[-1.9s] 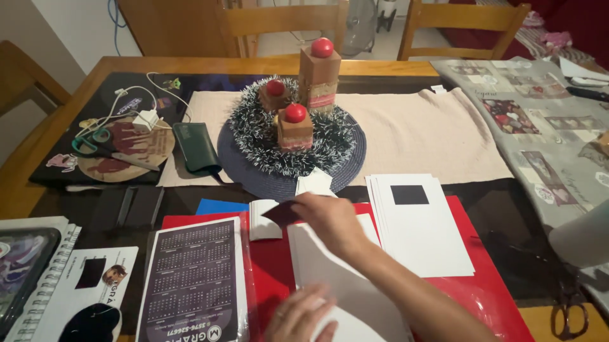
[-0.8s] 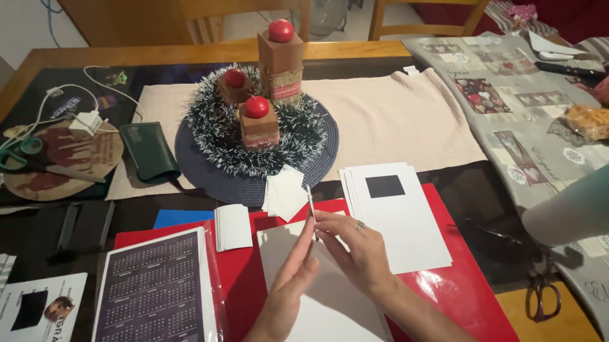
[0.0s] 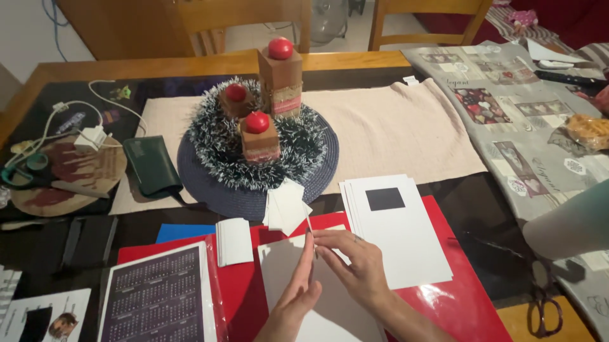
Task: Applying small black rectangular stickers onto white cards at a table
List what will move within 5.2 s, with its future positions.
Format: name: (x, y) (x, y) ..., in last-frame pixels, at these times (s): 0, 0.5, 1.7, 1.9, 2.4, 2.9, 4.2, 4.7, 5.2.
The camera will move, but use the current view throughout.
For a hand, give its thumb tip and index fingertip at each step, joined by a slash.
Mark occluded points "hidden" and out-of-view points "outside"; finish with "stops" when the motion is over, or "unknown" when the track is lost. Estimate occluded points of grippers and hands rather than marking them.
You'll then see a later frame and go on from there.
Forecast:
black rectangular sticker: (310, 231) (312, 232) (314, 227) (312, 239) (264, 228) (282, 233) (350, 284) (312, 271) (310, 269)
white sticker backing paper: (310, 228) (312, 228) (314, 224) (314, 231) (301, 197) (309, 208) stops
left hand: (319, 279)/(310, 237) (321, 282)/(311, 239) (326, 284)/(312, 238) (313, 269)/(308, 246) (249, 256)/(252, 252) (263, 252)/(268, 246) (327, 337)/(321, 316) (321, 321)/(317, 323) (322, 321)/(317, 323)
right hand: (318, 251)/(314, 243) (321, 248)/(314, 244) (325, 250)/(323, 249) (316, 259)/(317, 258) (326, 189)/(323, 193) (298, 200)/(292, 188) (369, 266)/(367, 272) (327, 251)/(329, 258) (325, 250)/(326, 254)

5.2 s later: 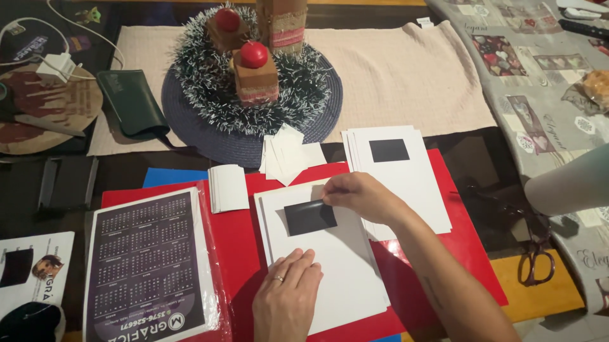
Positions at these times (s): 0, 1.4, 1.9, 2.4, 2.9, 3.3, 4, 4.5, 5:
left hand: (321, 267)/(317, 270) (320, 266)/(316, 270) (320, 267)/(316, 270) (318, 268)/(316, 269) (317, 266)/(315, 268) (318, 270)/(316, 267) (317, 270)/(317, 266) (319, 271)/(317, 267) (343, 329)/(321, 268)
right hand: (326, 199)/(326, 203) (325, 197)/(322, 200) (326, 201)/(323, 203) (321, 210)/(327, 195) (293, 238)/(283, 207) (330, 231)/(325, 194) (315, 252)/(320, 225) (310, 244)/(300, 207) (354, 259)/(347, 226)

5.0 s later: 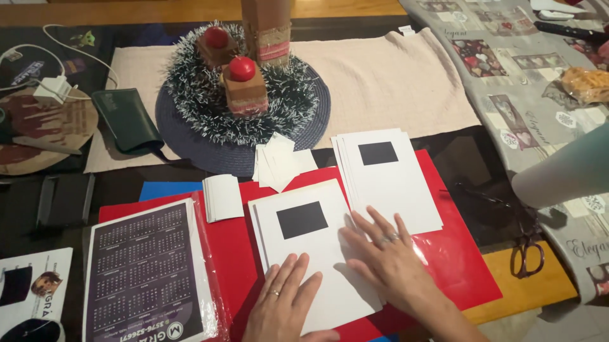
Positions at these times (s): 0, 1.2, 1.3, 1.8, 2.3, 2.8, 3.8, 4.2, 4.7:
black rectangular sticker: (302, 219) (393, 156) (384, 142) (376, 156) stops
black rectangular sticker: hidden hidden hidden hidden hidden (227, 195) (310, 216) (324, 196) (315, 199)
white card: (315, 256) (394, 196) (392, 178) (387, 186) stops
white sticker backing paper: hidden hidden hidden hidden hidden (227, 194) (310, 215) (324, 194) (314, 192)
left hand: (341, 331)/(317, 272) (359, 335)/(361, 327) (352, 331)/(352, 324) (323, 309)/(318, 298) (314, 307)/(310, 294) (312, 305)/(308, 294) (306, 249)/(302, 218) (326, 241)/(320, 202) (344, 261)/(314, 207)
right hand: (349, 262)/(341, 230) (431, 224)/(433, 229) (436, 207)/(438, 213) (426, 206)/(440, 217) (294, 205)/(296, 194) (233, 211)/(229, 190) (339, 224)/(329, 215) (335, 219)/(331, 206) (323, 224)/(322, 215)

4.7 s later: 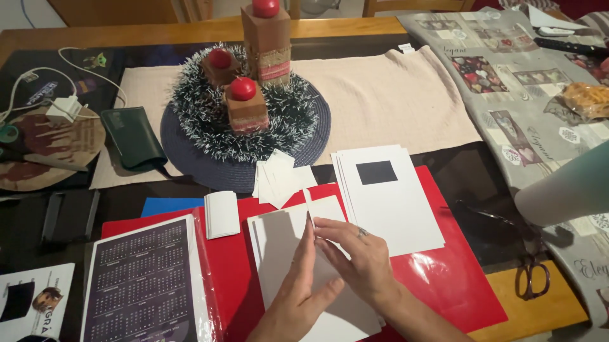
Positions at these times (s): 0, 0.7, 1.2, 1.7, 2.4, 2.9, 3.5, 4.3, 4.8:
black rectangular sticker: (310, 217) (319, 216) (327, 217) (322, 217) (319, 217) stops
white sticker backing paper: (309, 209) (320, 213) (328, 213) (323, 213) (320, 213) stops
left hand: (339, 280)/(309, 224) (337, 285)/(313, 225) (327, 284)/(318, 226) (332, 286)/(316, 225) (331, 288)/(311, 228) (327, 288)/(316, 227) (331, 288)/(311, 228) (327, 287)/(312, 229) (336, 294)/(312, 229)
right hand: (318, 241)/(316, 232) (321, 240)/(321, 240) (322, 240)/(323, 244) (322, 242)/(322, 237) stops

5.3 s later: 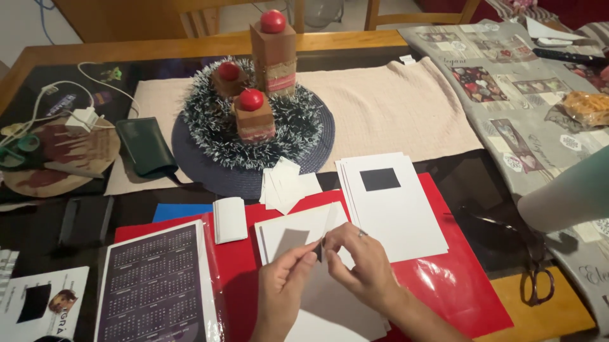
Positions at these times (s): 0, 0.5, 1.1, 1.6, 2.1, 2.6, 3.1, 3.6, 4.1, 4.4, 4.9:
black rectangular sticker: (324, 237) (260, 214) (312, 236) (341, 237) (306, 242) stops
white sticker backing paper: (329, 224) (298, 176) (306, 185) stops
left hand: (312, 257)/(317, 243) (233, 239)/(243, 234) (290, 255)/(295, 240) (310, 303)/(307, 283) (316, 295)/(312, 287) stops
right hand: (331, 251)/(331, 252) (327, 168)/(326, 175) (335, 226)/(328, 226) (359, 225)/(356, 233) (321, 224)/(318, 231) (320, 222)/(317, 228) (321, 220)/(317, 227) (319, 225)/(318, 227) (317, 232)/(318, 223) (312, 238)/(316, 211) (295, 261)/(292, 223)

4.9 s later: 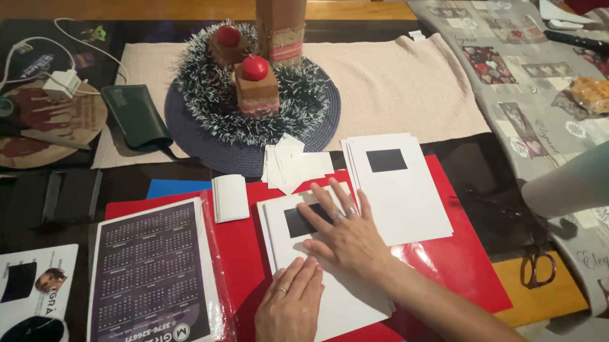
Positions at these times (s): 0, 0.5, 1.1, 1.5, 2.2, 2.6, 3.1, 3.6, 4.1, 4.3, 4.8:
black rectangular sticker: (309, 219) (309, 219) (309, 219) (309, 219) (309, 219) (309, 219) (347, 212) (373, 178) (392, 159) stops
white card: (325, 261) (325, 261) (325, 261) (325, 261) (325, 261) (332, 265) (359, 261) (387, 220) (403, 192) stops
left hand: (321, 279)/(319, 268) (322, 280)/(320, 267) (320, 278)/(319, 274) (322, 281)/(320, 267) (356, 341)/(332, 283) (346, 336)/(338, 312) (375, 341)/(373, 330) (372, 338)/(369, 328) (359, 338)/(351, 310) (349, 317)/(349, 307) outside/(344, 299)
right hand: (302, 244)/(299, 205) (324, 236)/(320, 200) (303, 262)/(297, 239) (300, 235)/(291, 206) (369, 293)/(360, 256) (425, 281)/(410, 265) (404, 279)/(384, 274) (424, 237)/(429, 250) (435, 201)/(447, 219) (436, 202)/(455, 213) (379, 204)/(386, 199)

